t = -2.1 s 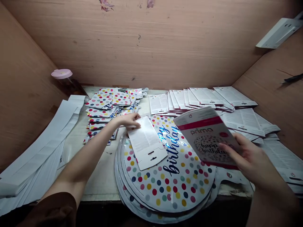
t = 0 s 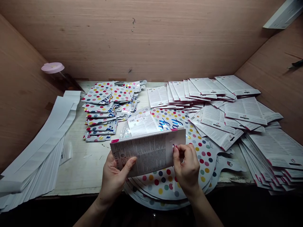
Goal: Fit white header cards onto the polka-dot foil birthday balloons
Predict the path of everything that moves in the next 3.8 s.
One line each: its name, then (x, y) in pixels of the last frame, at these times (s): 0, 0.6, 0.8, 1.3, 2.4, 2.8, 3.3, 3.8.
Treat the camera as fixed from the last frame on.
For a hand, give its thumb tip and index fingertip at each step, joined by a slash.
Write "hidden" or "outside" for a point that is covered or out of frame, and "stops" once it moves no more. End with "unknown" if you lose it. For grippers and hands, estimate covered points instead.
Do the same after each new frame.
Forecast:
stack of white and pink header cards: (149, 153) (147, 152) (149, 154) (147, 152) (148, 137) (153, 134) (154, 135) (154, 142)
left hand: (135, 156)/(124, 142) (130, 154)/(122, 142) (130, 154)/(123, 145) (130, 153)/(124, 144) (138, 124)/(140, 118) (151, 118)/(153, 111) unknown
right hand: (177, 150)/(175, 151) (185, 149)/(183, 149) (181, 148)/(175, 150) (176, 151)/(183, 147) (174, 168)/(170, 150) (195, 206)/(183, 196) unknown

